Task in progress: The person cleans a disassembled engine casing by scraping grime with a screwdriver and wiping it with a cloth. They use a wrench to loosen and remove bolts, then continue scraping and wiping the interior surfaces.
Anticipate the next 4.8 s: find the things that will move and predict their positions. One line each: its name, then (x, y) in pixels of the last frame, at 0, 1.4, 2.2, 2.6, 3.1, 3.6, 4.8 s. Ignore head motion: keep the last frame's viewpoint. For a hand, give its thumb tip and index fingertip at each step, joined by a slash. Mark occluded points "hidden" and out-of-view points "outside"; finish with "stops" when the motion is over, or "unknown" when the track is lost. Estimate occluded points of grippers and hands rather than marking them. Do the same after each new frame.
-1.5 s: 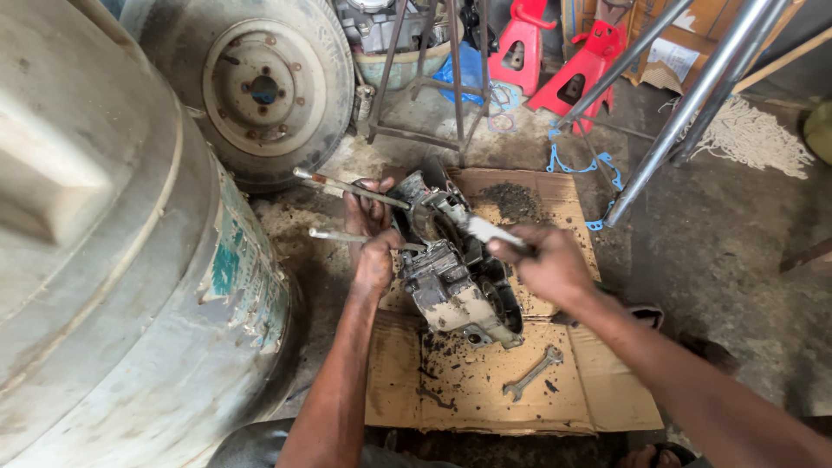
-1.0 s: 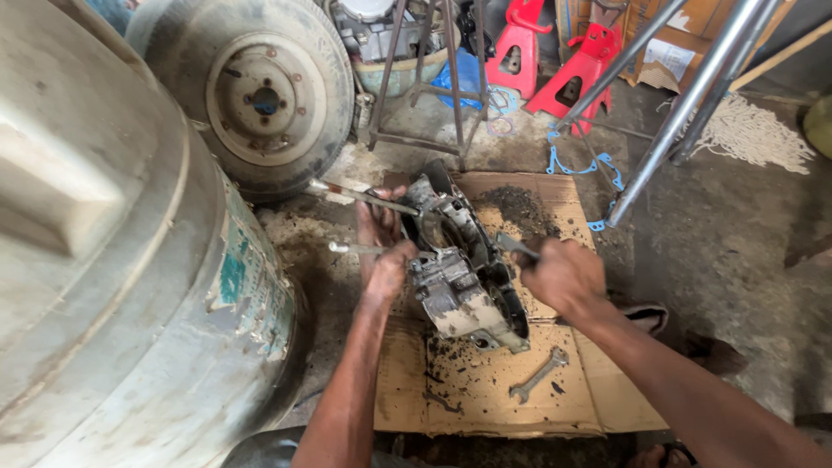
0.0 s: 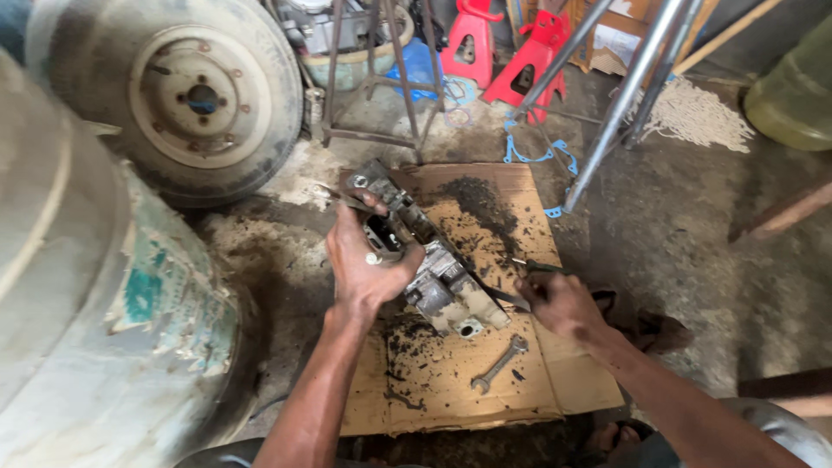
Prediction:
grey metal engine casing with long studs: (426, 257) (374, 257) (379, 260) (389, 264) (373, 259) (381, 258) (383, 258)
dark brown cloth: (601, 303) (521, 274) (532, 292) (553, 326) (439, 243) hidden (436, 206)
left hand: (406, 239)/(374, 202) (426, 180)/(361, 168) (423, 168)/(349, 150) (413, 173)/(362, 152) (417, 168)/(361, 151) (420, 160)/(360, 144) (412, 157)/(345, 127)
right hand: (521, 283)/(522, 284) (436, 214)/(445, 201) (541, 269)/(528, 260) (534, 372)/(522, 313) (436, 271)/(435, 232) (398, 190)/(409, 202) (435, 221)/(436, 219)

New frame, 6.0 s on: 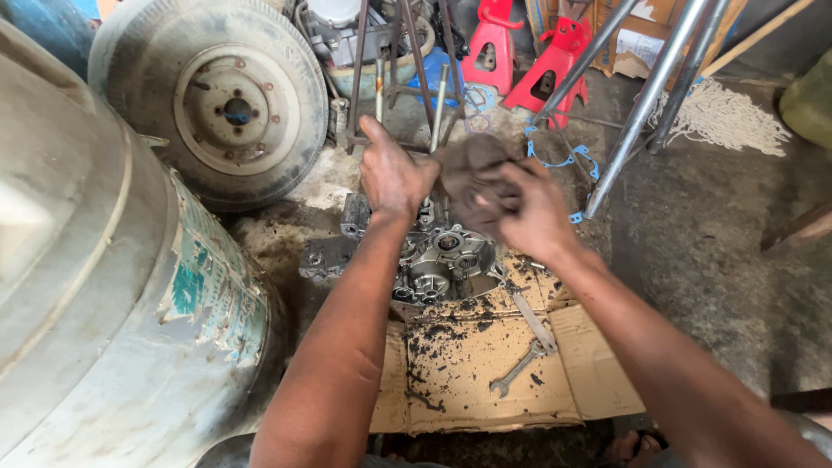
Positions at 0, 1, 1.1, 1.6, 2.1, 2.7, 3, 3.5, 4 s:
grey metal engine casing with long studs: (410, 256) (411, 255) (409, 255) (414, 255) (409, 253) (409, 253) (412, 254) (462, 267) (466, 272)
dark brown cloth: (478, 182) (448, 214) (453, 214) (473, 171) (457, 217) (447, 210) (463, 198) (523, 205) (511, 243)
left hand: (428, 154)/(371, 122) (444, 155)/(368, 122) (439, 160)/(383, 138) (441, 171)/(388, 151) (446, 166)/(380, 147) (447, 162)/(382, 138) (450, 158)/(375, 132) (484, 150)/(459, 110) (476, 146)/(438, 121)
right hand: (479, 202)/(482, 177) (443, 207)/(443, 201) (440, 188)/(450, 187) (463, 150)/(467, 156) (458, 202)/(456, 192) (452, 215)/(452, 204) (449, 217)/(455, 202) (534, 224)/(536, 213) (523, 249)/(521, 237)

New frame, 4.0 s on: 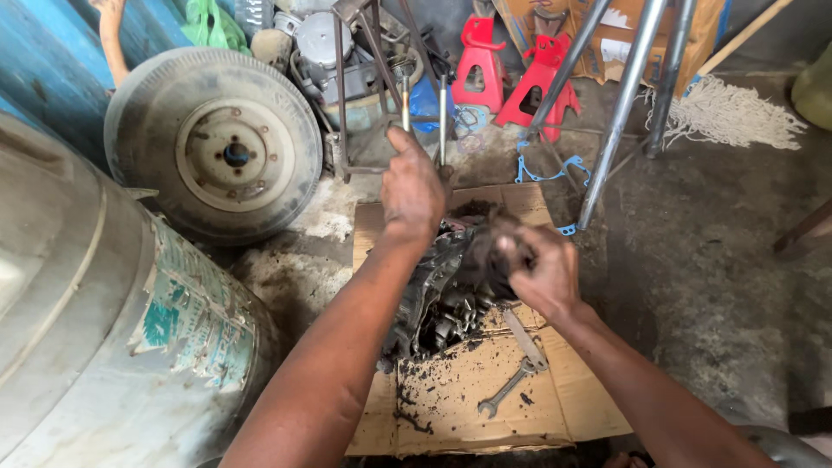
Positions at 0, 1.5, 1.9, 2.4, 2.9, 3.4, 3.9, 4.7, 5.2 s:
grey metal engine casing with long studs: (442, 289) (446, 297) (431, 303) (417, 289) (465, 281) (468, 256) (453, 244) (429, 264) (423, 274)
dark brown cloth: (494, 257) (455, 227) (430, 242) (432, 250) (445, 223) (487, 249) (433, 293) (489, 271) (485, 312)
left hand: (446, 167)/(406, 146) (476, 142)/(482, 134) (482, 143)/(485, 146) (450, 135)/(457, 135) (438, 119)/(437, 123) (425, 115)/(424, 117) (408, 126)/(419, 131) (354, 146)/(361, 146) (327, 180)/(336, 178)
right hand: (506, 263)/(503, 251) (492, 251)/(480, 245) (413, 261)/(432, 237) (441, 273)/(417, 242) (445, 289)/(430, 242) (502, 269)/(502, 286) (398, 327)/(388, 303) (499, 303)/(476, 288) (477, 311)/(485, 296)

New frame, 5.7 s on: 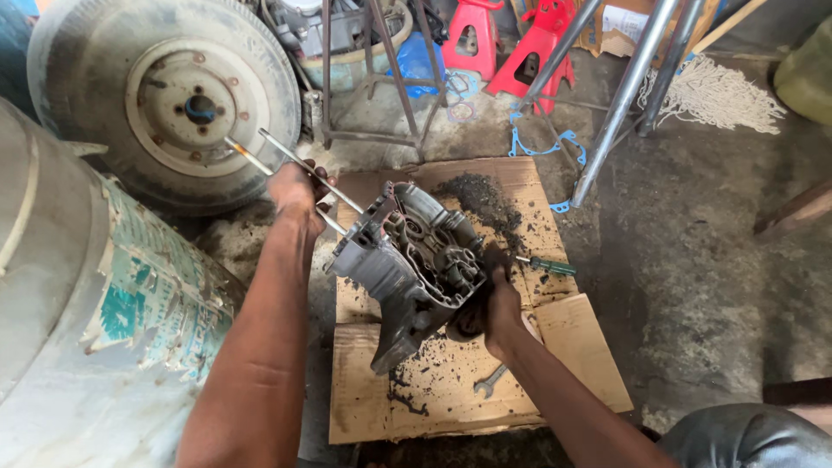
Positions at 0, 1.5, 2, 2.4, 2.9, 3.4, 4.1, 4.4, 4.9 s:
grey metal engine casing with long studs: (413, 264) (412, 278) (368, 285) (399, 287) (405, 292) stops
flat metal scraper blade: (530, 326) (530, 326) (530, 326) (503, 289) (558, 287) (519, 255) (437, 295) (513, 291) (617, 284)
dark brown cloth: (478, 299) (434, 336) (563, 300) (583, 287) (589, 299) (491, 286) (394, 284) (310, 254) (324, 310)
left hand: (301, 172)/(313, 166) (364, 128)/(378, 123) (259, 223)/(260, 208) (286, 252)/(294, 239) (313, 261)/(285, 256) (495, 301)/(474, 266) (384, 234)/(380, 252) (296, 233)/(239, 195) (323, 277)/(294, 283)
right hand: (499, 266)/(485, 278) (464, 350)/(444, 338) (539, 291)/(539, 273) (519, 324)/(533, 320) (567, 292)/(580, 286) (525, 261)/(517, 254) (462, 310)/(459, 309) (580, 289)/(568, 265) (528, 360)/(521, 357)

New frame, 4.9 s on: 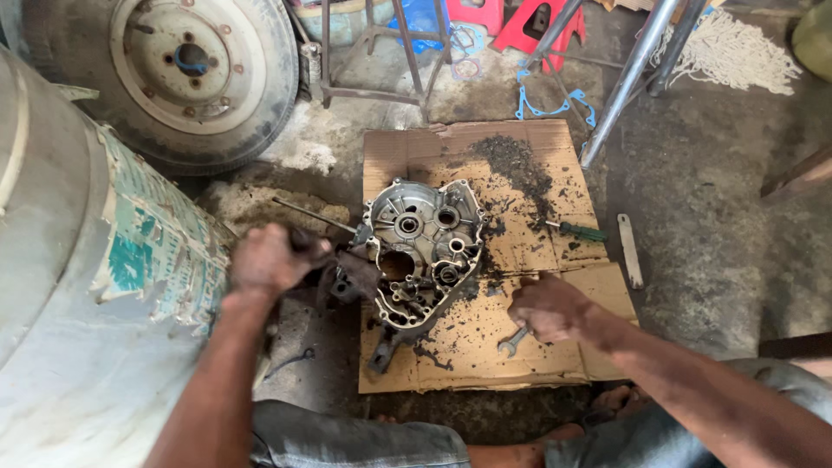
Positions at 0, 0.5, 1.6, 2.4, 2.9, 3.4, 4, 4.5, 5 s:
dark brown cloth: (331, 273) (366, 243) (339, 276) (348, 274) stops
steel open-end wrench: (521, 334) (500, 259) (401, 201) (408, 185) (412, 180) (408, 176) (388, 236) stops
left hand: (328, 241)/(299, 248) (349, 190)/(364, 208) (360, 263)/(338, 249) (368, 258)/(338, 232) (367, 260)/(335, 235) (368, 258)/(336, 240) (371, 259)/(340, 237) stops
right hand: (535, 324)/(528, 321) (509, 255)/(506, 228) (417, 213)/(420, 219) (426, 211)/(428, 212) (426, 211)/(425, 212) (421, 205)/(422, 204) (420, 224)/(428, 237) (422, 219)/(428, 235) (410, 229)/(421, 234)

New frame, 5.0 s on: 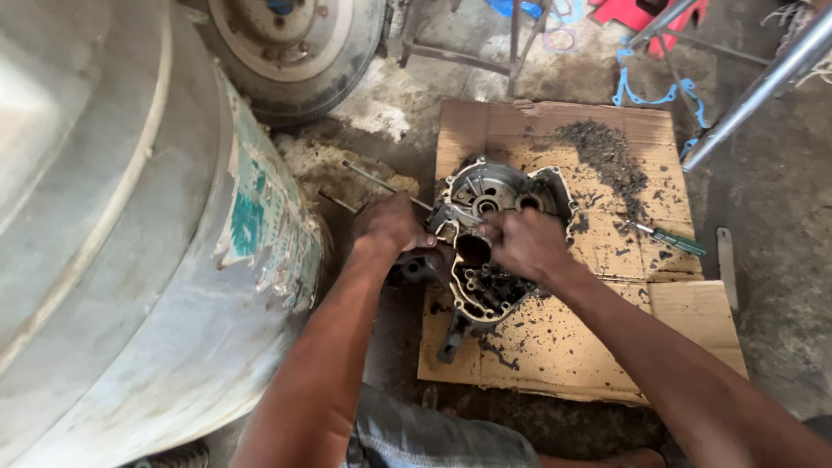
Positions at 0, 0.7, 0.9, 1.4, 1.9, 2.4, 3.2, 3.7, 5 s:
steel open-end wrench: (471, 224) (470, 217) (469, 222) (482, 187) (486, 192) (470, 221) (463, 232) (480, 211) (480, 213)
left hand: (440, 246)/(405, 215) (438, 244)/(402, 214) (438, 243)/(404, 215) (437, 244)/(403, 215) (436, 248)/(400, 220) (436, 246)/(401, 217) (434, 249)/(403, 220) (420, 262)/(395, 233) (440, 251)/(406, 230)
right hand: (487, 221)/(493, 227) (489, 227)/(485, 214) (491, 229)/(488, 221) (505, 236)/(481, 219) (502, 210)/(498, 200) (490, 225)/(485, 218) (498, 240)/(481, 232) (497, 240)/(488, 229) (492, 226)/(488, 216)

